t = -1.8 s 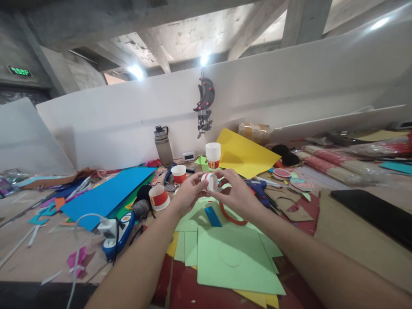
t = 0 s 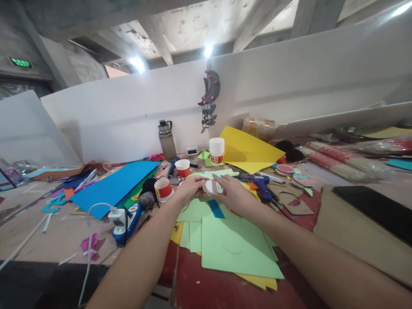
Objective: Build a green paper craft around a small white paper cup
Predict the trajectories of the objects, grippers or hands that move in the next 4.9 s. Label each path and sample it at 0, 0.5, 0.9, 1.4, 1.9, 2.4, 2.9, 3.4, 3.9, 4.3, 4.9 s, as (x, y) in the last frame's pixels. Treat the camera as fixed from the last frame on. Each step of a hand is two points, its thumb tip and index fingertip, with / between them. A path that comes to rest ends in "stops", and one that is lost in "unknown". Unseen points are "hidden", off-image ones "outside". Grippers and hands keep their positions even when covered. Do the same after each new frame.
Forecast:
white paper cup base: (214, 186) (217, 183) (215, 173) (186, 154) (177, 154) (190, 160) (199, 165) (203, 168) stops
folded light green paper: (237, 245) (237, 245) (237, 245) (237, 245) (237, 245) (237, 252) (226, 233) (224, 224) (216, 217) stops
left hand: (209, 181)/(212, 181) (203, 181)/(204, 179) (218, 181)/(217, 165) (190, 156)/(186, 148) (172, 149)/(184, 151) (184, 154)/(195, 155) (198, 162)/(201, 160) (209, 175)/(204, 158) stops
right hand: (212, 193)/(211, 181) (216, 187)/(216, 179) (216, 174)/(216, 174) (219, 174)/(217, 174) (216, 183)/(215, 183) (233, 263)/(203, 217) (220, 219)/(205, 189) (218, 206)/(208, 189) (214, 194)/(206, 184) (215, 205)/(211, 196) (216, 213)/(210, 198)

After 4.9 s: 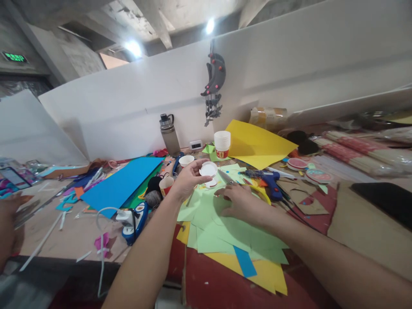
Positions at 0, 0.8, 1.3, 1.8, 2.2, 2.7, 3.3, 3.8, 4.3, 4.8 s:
white paper cup base: (209, 170) (211, 174) (214, 184) (217, 201) (216, 207) (216, 209) (218, 209) (221, 210) (222, 196) (213, 176)
folded light green paper: (222, 215) (222, 213) (222, 213) (223, 214) (224, 218) (224, 219) (226, 218) (228, 215) (227, 195) (222, 174)
left hand: (214, 179)/(210, 160) (215, 185)/(213, 163) (214, 196)/(218, 174) (215, 214)/(223, 193) (213, 218)/(220, 199) (213, 221)/(218, 202) (216, 222)/(217, 200) (221, 205)/(221, 187) (218, 194)/(212, 191) (211, 175)/(208, 173)
right hand: (223, 212)/(216, 196) (224, 196)/(215, 190) (224, 193)/(220, 193) (225, 187)/(217, 188) (224, 189)/(219, 189) (230, 201)/(220, 195) (223, 205)/(214, 194) (220, 203)/(215, 189) (226, 183)/(227, 161) (230, 170)/(232, 154)

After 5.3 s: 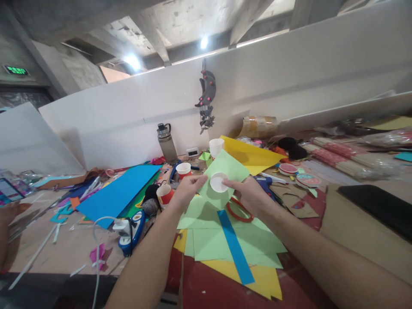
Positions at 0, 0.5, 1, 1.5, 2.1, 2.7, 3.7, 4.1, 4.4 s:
white paper cup base: (219, 183) (220, 183) (215, 181) (219, 180) (219, 182) (213, 181) (222, 174) (216, 178) (208, 177)
folded light green paper: (222, 179) (223, 180) (215, 181) (218, 181) (217, 182) (216, 179) (223, 173) (220, 175) (211, 176)
left hand: (210, 177)/(213, 181) (212, 181)/(213, 179) (211, 178)/(211, 176) (211, 176)/(216, 173) (211, 178)/(216, 176) (212, 180)/(212, 173) (219, 182)/(216, 168) (214, 179)/(212, 173) (207, 177)/(205, 167)
right hand: (222, 179)/(221, 167) (223, 180)/(223, 171) (224, 178)/(238, 156) (218, 188)/(220, 167) (217, 190)/(217, 173) (225, 175)/(232, 161) (227, 174)/(227, 168) (220, 179)/(221, 173) (225, 175)/(221, 170)

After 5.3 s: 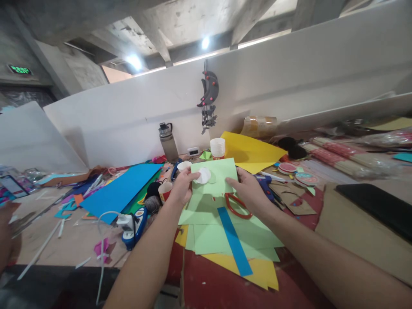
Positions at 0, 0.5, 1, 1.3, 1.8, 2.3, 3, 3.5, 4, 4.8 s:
white paper cup base: (202, 176) (206, 182) (212, 202) (211, 209) (211, 209) (211, 207) (211, 206) (211, 210) (211, 212) (206, 202)
folded light green paper: (214, 176) (214, 184) (218, 203) (220, 212) (222, 213) (221, 215) (221, 215) (222, 217) (220, 218) (218, 216)
left hand: (203, 173)/(200, 167) (209, 178)/(203, 172) (211, 196)/(204, 184) (216, 200)/(209, 187) (220, 219)/(214, 201) (220, 220)/(214, 202) (214, 217)/(215, 198) (215, 223)/(217, 200) (218, 226)/(217, 201) (210, 211)/(211, 194)
right hand: (225, 178)/(223, 169) (224, 182)/(223, 171) (227, 198)/(223, 188) (227, 201)/(222, 195) (226, 196)/(224, 198) (225, 186)/(227, 193) (226, 184)/(228, 190) (225, 187)/(226, 192) (223, 187)/(224, 192) (221, 189)/(220, 190)

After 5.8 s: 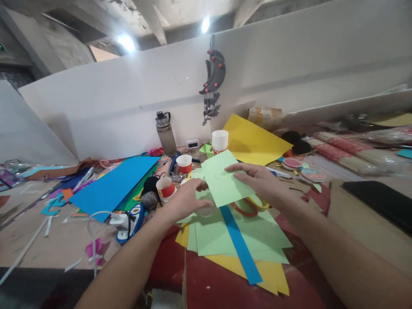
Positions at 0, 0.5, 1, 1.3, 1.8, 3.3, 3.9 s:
white paper cup base: (201, 199) (205, 209) stops
folded light green paper: (226, 178) (218, 174) (219, 175) (218, 174) (219, 177) (211, 176) (213, 177)
left hand: (213, 205)/(209, 187) (206, 183)/(209, 176) (211, 183)/(211, 183) (211, 183)/(211, 185) (214, 185)/(203, 178) (215, 186)/(211, 179) (219, 188)/(215, 181)
right hand: (233, 172)/(225, 172) (236, 174)/(221, 168) (222, 179)/(220, 176) (224, 176)/(223, 170) (226, 175)/(238, 174) (222, 180)/(225, 183) (217, 185)/(218, 186)

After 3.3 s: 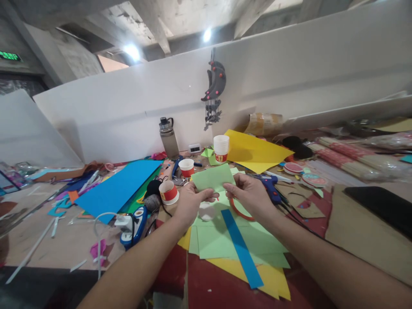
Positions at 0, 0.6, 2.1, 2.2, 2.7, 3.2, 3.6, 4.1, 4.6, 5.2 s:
folded light green paper: (213, 179) (215, 180) (215, 183) (215, 183) (213, 182) (209, 182) (209, 190) (213, 185) (212, 187) (217, 187)
blue hot glue gun: (270, 185) (270, 185) (270, 185) (270, 185) (270, 185) (270, 185) (270, 185) (270, 185) (270, 185) (283, 173)
left hand: (216, 189)/(213, 183) (220, 192)/(216, 185) (211, 187)/(210, 184) (211, 186)/(210, 184) (205, 182)/(204, 183) (203, 180)/(201, 178) (209, 182)/(202, 171) (210, 185)/(204, 175) (205, 187)/(202, 178) (209, 186)/(209, 178)
right hand: (223, 183)/(227, 187) (219, 189)/(220, 189) (225, 181)/(238, 191) (226, 181)/(239, 190) (225, 184)/(231, 190) (223, 184)/(219, 187) (217, 190)/(218, 190) (229, 175)/(233, 179) (267, 193)/(277, 194) (278, 184)/(278, 185)

